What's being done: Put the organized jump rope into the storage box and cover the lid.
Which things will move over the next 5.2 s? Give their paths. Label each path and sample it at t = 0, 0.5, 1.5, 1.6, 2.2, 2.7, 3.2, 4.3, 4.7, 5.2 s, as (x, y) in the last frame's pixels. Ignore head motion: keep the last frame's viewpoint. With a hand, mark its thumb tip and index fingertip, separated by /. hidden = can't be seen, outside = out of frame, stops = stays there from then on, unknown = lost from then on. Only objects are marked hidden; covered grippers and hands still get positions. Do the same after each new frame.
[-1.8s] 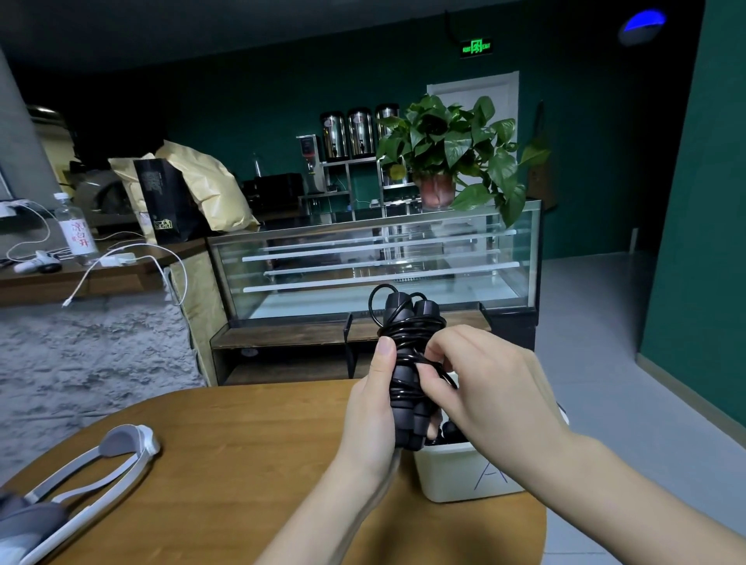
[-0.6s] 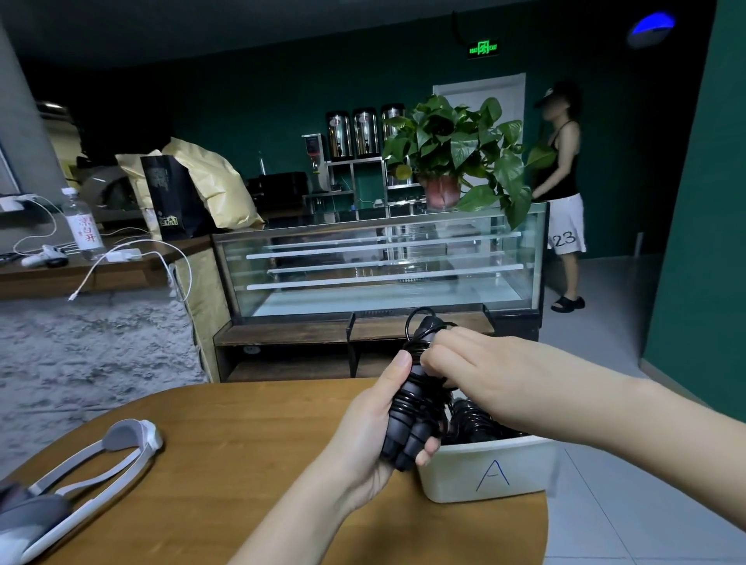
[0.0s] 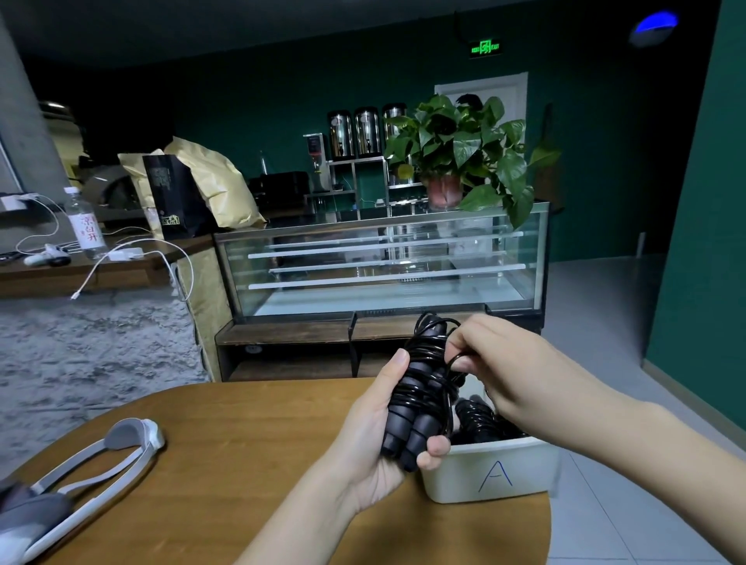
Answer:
coiled black jump rope: (421, 390) (424, 387) (440, 388) (440, 387) (450, 420) (451, 423) (374, 492) stops
white storage box marked A: (488, 448) (488, 448) (488, 448) (488, 448) (488, 448) (487, 441) (475, 446) (416, 500) (421, 516) (421, 516)
pale lavender box lid: hidden hidden (444, 385) (444, 385) (444, 385) (444, 385) (444, 385) (444, 385) (444, 385) (447, 403)
left hand: (413, 352)/(461, 396) (428, 362)/(454, 384) (433, 374)/(463, 386) (437, 376)/(455, 384) (460, 397)/(434, 403) (458, 397)/(440, 412) (429, 440)/(416, 469) (354, 497)/(344, 538) (367, 405)/(360, 429) (420, 399)/(410, 393)
right hand: (456, 360)/(453, 363) (455, 366)/(470, 369) (482, 373)/(489, 370) (492, 377)/(496, 376) (484, 395)/(487, 401) (466, 424)/(482, 436) (439, 466)/(472, 471) (363, 535)/(406, 538) (441, 405)/(446, 433) (463, 398)/(483, 392)

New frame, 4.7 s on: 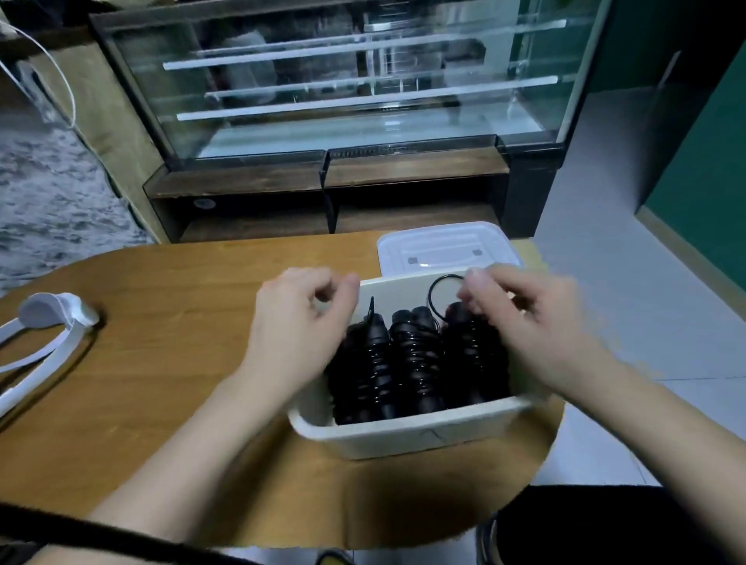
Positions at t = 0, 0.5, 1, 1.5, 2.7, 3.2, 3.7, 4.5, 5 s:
white storage box marked A: (415, 370) (415, 370) (415, 370) (415, 370) (415, 370) (415, 370) (415, 370) (416, 391) (420, 368)
pale lavender box lid: (446, 250) (444, 259) (442, 244) (427, 184) (414, 339) (414, 339) (413, 337) (413, 338) (416, 312)
left hand: (350, 273)/(341, 306) (416, 257)/(402, 251) (372, 238)/(368, 228) (318, 213)/(339, 184) (358, 353)/(337, 310) (393, 350)/(362, 298) (321, 344)/(265, 312) (303, 345)/(310, 369) (328, 307)/(328, 294)
right hand: (474, 271)/(472, 308) (471, 254)/(494, 246) (507, 252)/(526, 239) (584, 150)/(527, 180) (464, 315)/(477, 275) (438, 325)/(453, 270) (486, 313)/(511, 293) (517, 312)/(525, 328) (476, 300)/(485, 282)

